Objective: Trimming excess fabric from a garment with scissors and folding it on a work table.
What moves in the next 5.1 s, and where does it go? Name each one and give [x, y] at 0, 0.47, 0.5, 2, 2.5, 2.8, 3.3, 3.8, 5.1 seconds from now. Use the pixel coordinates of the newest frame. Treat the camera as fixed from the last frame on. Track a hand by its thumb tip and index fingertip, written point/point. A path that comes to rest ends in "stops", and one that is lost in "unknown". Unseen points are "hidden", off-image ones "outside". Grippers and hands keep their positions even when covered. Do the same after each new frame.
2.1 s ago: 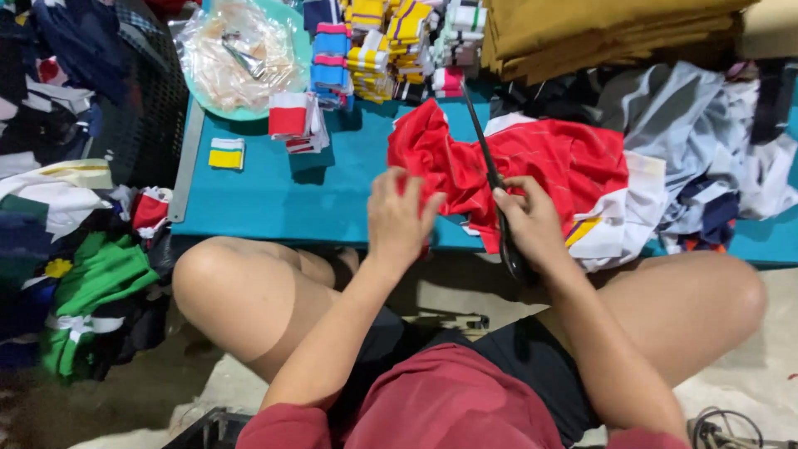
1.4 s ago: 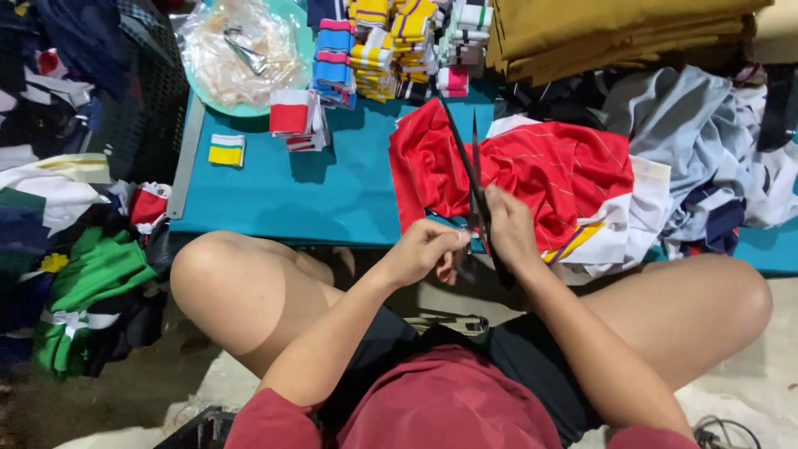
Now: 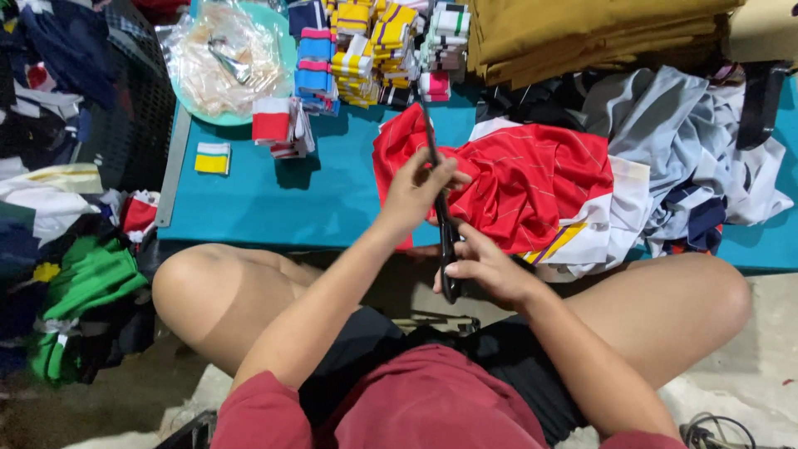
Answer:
large black scissors: [440, 200] [462, 166] [465, 167] [473, 226] [461, 258] [460, 265] [445, 265] [439, 248] [432, 259]
left hand: [462, 160]/[453, 167] [408, 191]/[374, 185] [404, 193]/[375, 188] [399, 176]/[414, 163] [398, 180]/[419, 175] [398, 173]/[419, 167] [415, 184]/[416, 147] [423, 199]/[415, 138] [414, 190]/[415, 145]
right hand: [446, 278]/[433, 226] [444, 235]/[464, 198] [449, 230]/[470, 194] [488, 291]/[461, 249] [481, 320]/[455, 273] [478, 323]/[455, 276] [466, 327]/[440, 284] [449, 308]/[430, 261] [425, 313]/[424, 265]

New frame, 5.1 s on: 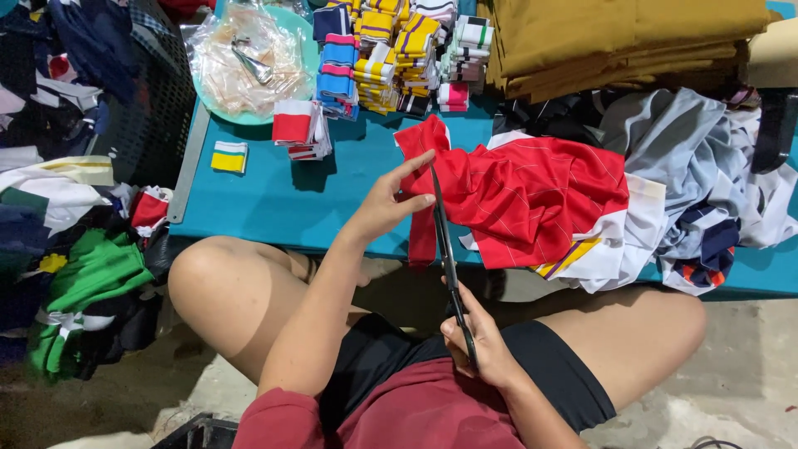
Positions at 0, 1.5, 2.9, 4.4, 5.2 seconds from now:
left hand: [435, 199]/[437, 155] [437, 200]/[435, 152] [438, 205]/[434, 152] [440, 201]/[435, 152] [442, 216]/[434, 151]

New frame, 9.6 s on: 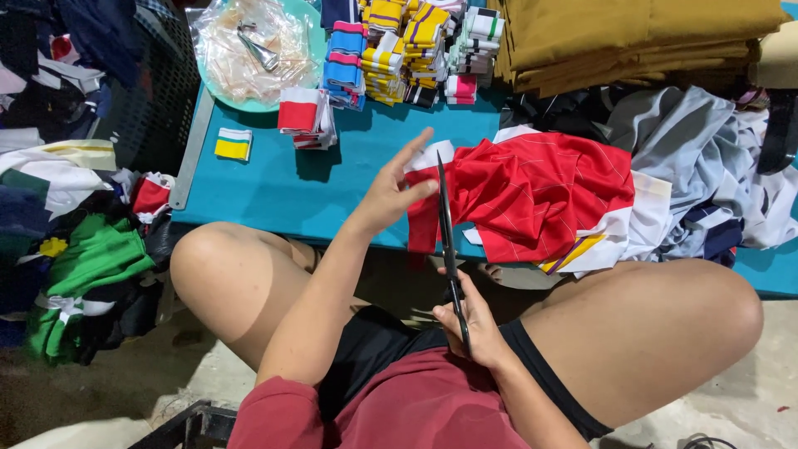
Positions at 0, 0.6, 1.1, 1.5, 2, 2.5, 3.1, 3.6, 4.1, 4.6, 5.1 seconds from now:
large black scissors: [450, 254] [450, 250] [450, 246] [448, 244] [447, 244] [447, 242] [475, 215] [443, 235] [442, 228] [468, 207] [528, 178]
left hand: [436, 184]/[431, 135] [429, 165]/[434, 176] [431, 174]/[439, 175] [430, 177]/[439, 177] [438, 176]/[438, 182] [441, 180]/[437, 186] [437, 179]/[435, 174] [420, 167]/[420, 166] [421, 179]/[426, 166] [424, 181]/[421, 182] [432, 197]/[427, 194]
right hand: [434, 308]/[435, 271] [438, 307]/[436, 268] [436, 302]/[436, 263] [431, 298]/[432, 262] [429, 294]/[431, 263] [430, 286]/[432, 258] [481, 269]/[477, 225] [440, 289]/[438, 248] [434, 280]/[435, 242] [469, 262]/[482, 208] [556, 231]/[549, 190]

